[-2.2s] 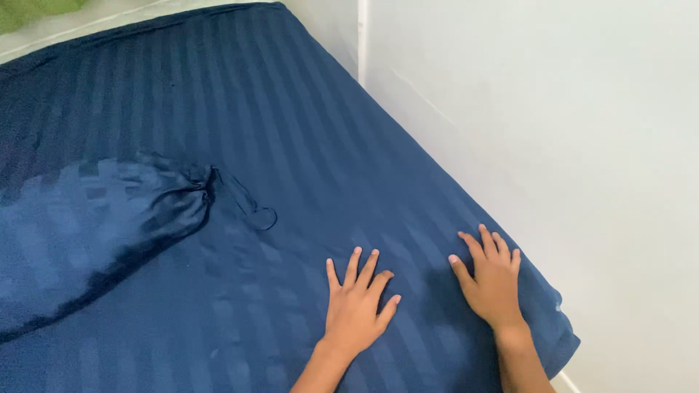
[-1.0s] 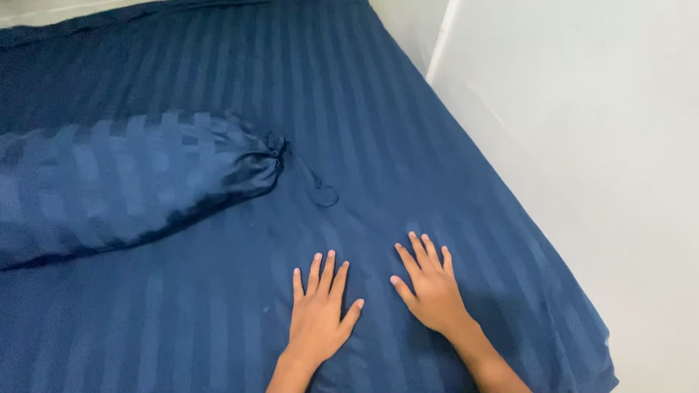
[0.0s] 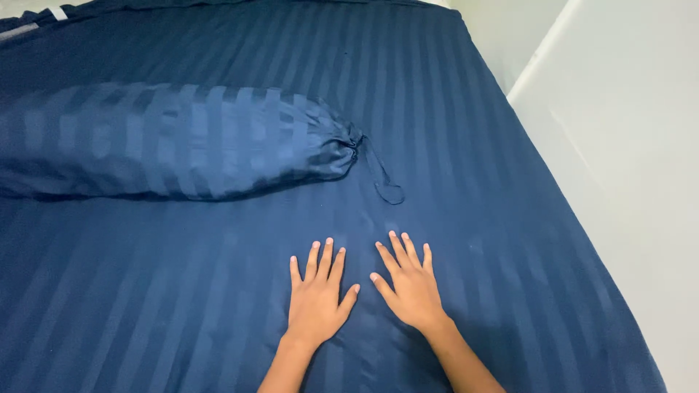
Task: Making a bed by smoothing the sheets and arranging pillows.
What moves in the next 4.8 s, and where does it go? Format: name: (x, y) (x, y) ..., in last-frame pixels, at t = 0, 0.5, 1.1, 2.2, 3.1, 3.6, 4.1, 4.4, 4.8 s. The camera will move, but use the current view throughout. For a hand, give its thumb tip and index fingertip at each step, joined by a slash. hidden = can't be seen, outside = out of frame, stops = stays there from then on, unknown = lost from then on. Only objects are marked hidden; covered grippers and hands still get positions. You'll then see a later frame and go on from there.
left hand: (356, 286)/(338, 249) (356, 286)/(339, 250) (355, 287)/(339, 252) (356, 289)/(341, 252) (357, 291)/(341, 254) (358, 291)/(343, 254) (356, 293)/(341, 258) (356, 298)/(341, 264) (352, 364)/(335, 327)
right hand: (374, 276)/(380, 244) (375, 277)/(381, 246) (374, 278)/(380, 247) (374, 281)/(382, 247) (374, 287)/(384, 250) (375, 288)/(385, 251) (375, 287)/(383, 252) (370, 294)/(376, 261) (370, 354)/(372, 316)

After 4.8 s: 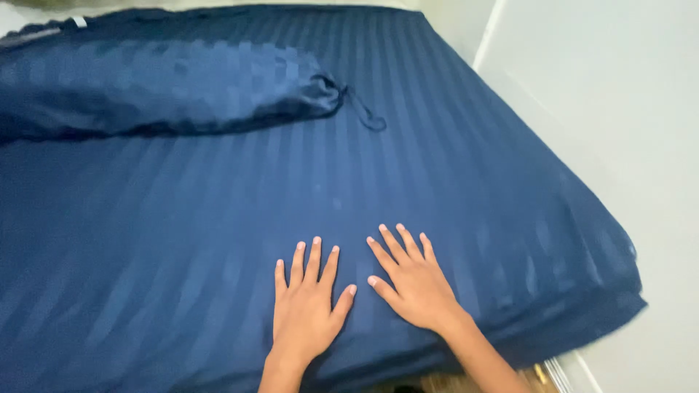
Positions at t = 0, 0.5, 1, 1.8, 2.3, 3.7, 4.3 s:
left hand: (352, 287)/(331, 248) (343, 334)/(337, 281) (361, 358)/(340, 281) unknown
right hand: (373, 280)/(373, 239) (391, 324)/(380, 278) (383, 343)/(380, 279) unknown

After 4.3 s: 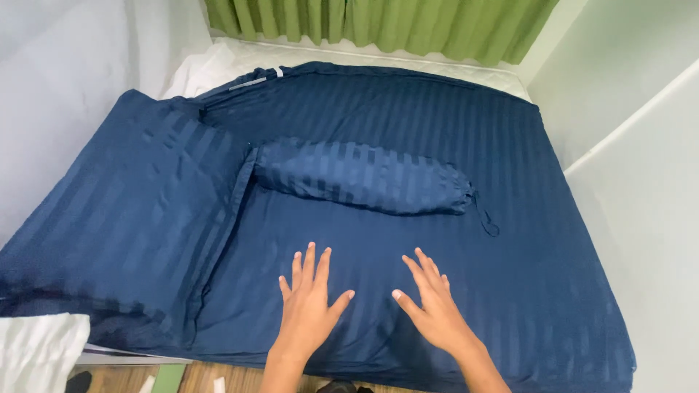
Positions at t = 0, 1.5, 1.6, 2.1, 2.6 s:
left hand: (350, 295)/(326, 247) (291, 245)/(285, 202) (286, 242)/(279, 199) (280, 229)/(262, 192) (291, 174)/(270, 148)
right hand: (397, 294)/(407, 258) (362, 255)/(387, 227) (361, 251)/(385, 223) (356, 217)/(372, 187) (345, 162)/(352, 139)

